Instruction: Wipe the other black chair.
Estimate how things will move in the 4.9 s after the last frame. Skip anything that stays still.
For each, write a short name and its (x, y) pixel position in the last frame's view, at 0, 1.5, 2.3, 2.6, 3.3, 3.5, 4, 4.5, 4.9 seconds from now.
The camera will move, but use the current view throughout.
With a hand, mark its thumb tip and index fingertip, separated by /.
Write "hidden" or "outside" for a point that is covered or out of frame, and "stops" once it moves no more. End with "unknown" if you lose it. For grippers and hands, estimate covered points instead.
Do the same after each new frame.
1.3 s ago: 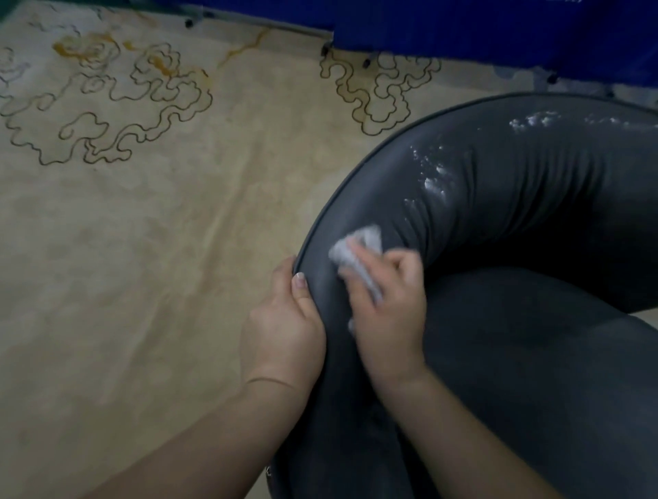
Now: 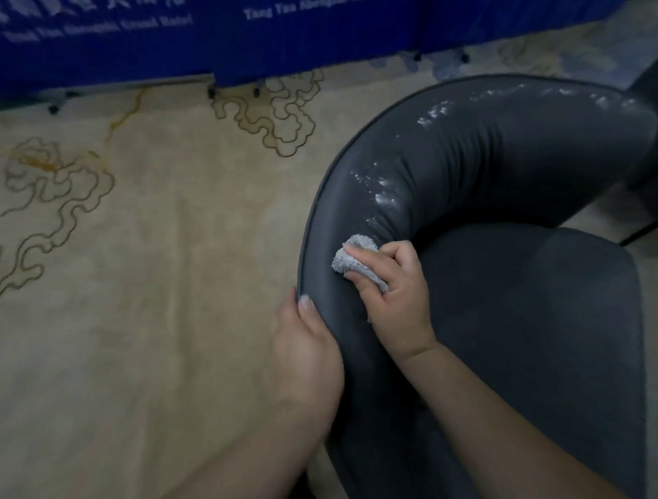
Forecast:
gray cloth: (358, 258) (383, 192) (401, 168) (398, 151) (352, 152) (380, 176) (372, 232) (387, 240) (408, 175)
left hand: (300, 296)/(303, 287) (317, 181)/(321, 174) (319, 183)/(322, 176) (320, 181)/(322, 174) (316, 184)/(323, 183) (318, 181)/(323, 182) (313, 183)/(317, 184) stops
right hand: (350, 267)/(348, 242) (377, 194)/(384, 169) (394, 175)/(403, 152) (391, 149)/(402, 129) (346, 161)/(339, 148) (375, 189)/(375, 161) (366, 245)/(363, 216) (377, 251)/(382, 218) (406, 174)/(413, 157)

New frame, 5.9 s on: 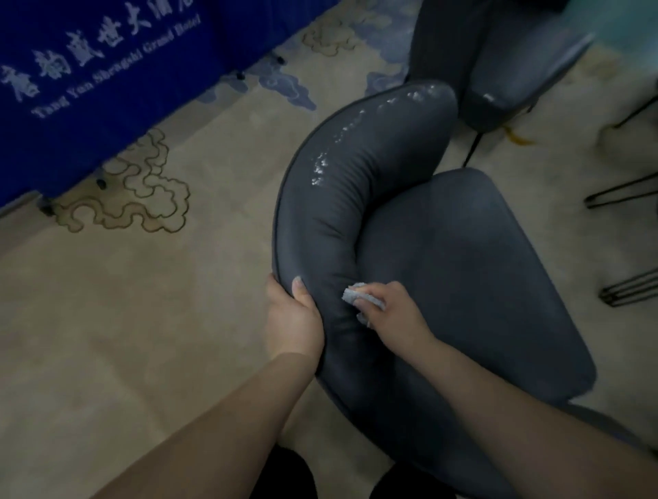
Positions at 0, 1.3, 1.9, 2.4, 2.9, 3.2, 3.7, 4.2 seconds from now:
gray cloth: (361, 299) (344, 191) (325, 149) (329, 129) (318, 131) (365, 116) (378, 104) (374, 106)
left hand: (293, 279)/(273, 274) (306, 133)/(302, 118) (319, 133)/(338, 123) (321, 132)/(342, 114) (309, 128)/(326, 130) (338, 108)/(343, 112) (346, 110)/(346, 112) (347, 109)/(346, 113)
right hand: (352, 298)/(344, 294) (350, 183)/(361, 166) (314, 157)/(327, 139) (316, 134)/(325, 118) (310, 136)/(311, 126) (364, 119)/(369, 104) (368, 106)/(380, 92) (366, 107)/(370, 99)

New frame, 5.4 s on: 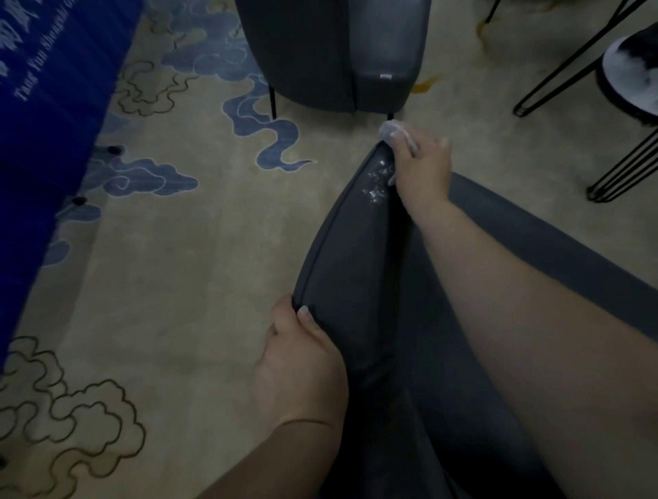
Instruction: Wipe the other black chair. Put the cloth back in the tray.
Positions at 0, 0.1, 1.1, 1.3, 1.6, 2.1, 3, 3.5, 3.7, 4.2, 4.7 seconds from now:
gray cloth: (396, 136) (383, 161) (346, 238) (355, 214) (347, 264) (351, 248) (455, 478) (230, 293) (169, 245) (289, 97) outside
left hand: (299, 311)/(290, 295) (299, 311)/(290, 295) (302, 310)/(291, 293) (301, 309)/(290, 293) (300, 312)/(292, 296) (295, 310)/(290, 300) (233, 396)/(233, 332) outside/(3, 201) outside (90, 50)/(118, 11) outside
right hand: (396, 128)/(391, 120) (374, 158)/(371, 146) (348, 251)/(337, 224) (354, 226)/(347, 200) (344, 279)/(334, 254) (347, 263)/(339, 235) (437, 490)/(433, 437) (215, 294)/(259, 238) (148, 225)/(196, 190) (281, 62)/(310, 56) outside

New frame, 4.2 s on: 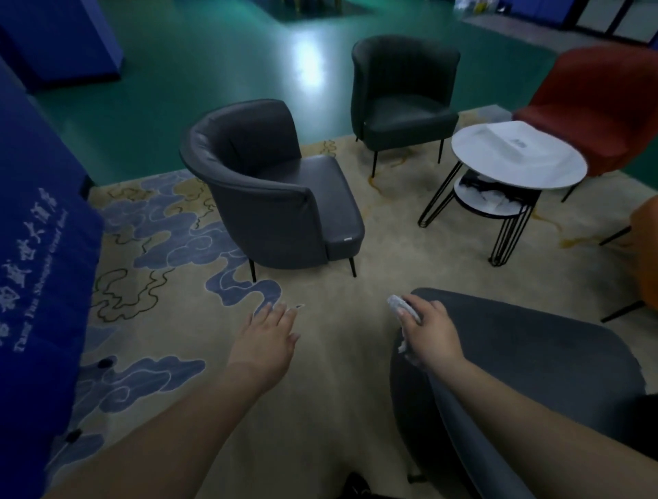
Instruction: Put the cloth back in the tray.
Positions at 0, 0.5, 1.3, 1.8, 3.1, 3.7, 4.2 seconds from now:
gray cloth: (405, 317) (382, 243) (439, 187) (461, 152) (525, 110) (531, 115) (528, 142)
left hand: (296, 328)/(294, 300) (294, 243)/(295, 227) (372, 166)/(377, 158) (415, 136)/(421, 130) (490, 100)/(496, 96) (500, 115)/(507, 113) (510, 140)/(520, 132)
right hand: (401, 306)/(403, 294) (378, 234)/(383, 229) (441, 177)/(449, 174) (464, 143)/(475, 142) (529, 108)/(531, 107) (535, 115)/(539, 109) (528, 141)/(539, 140)

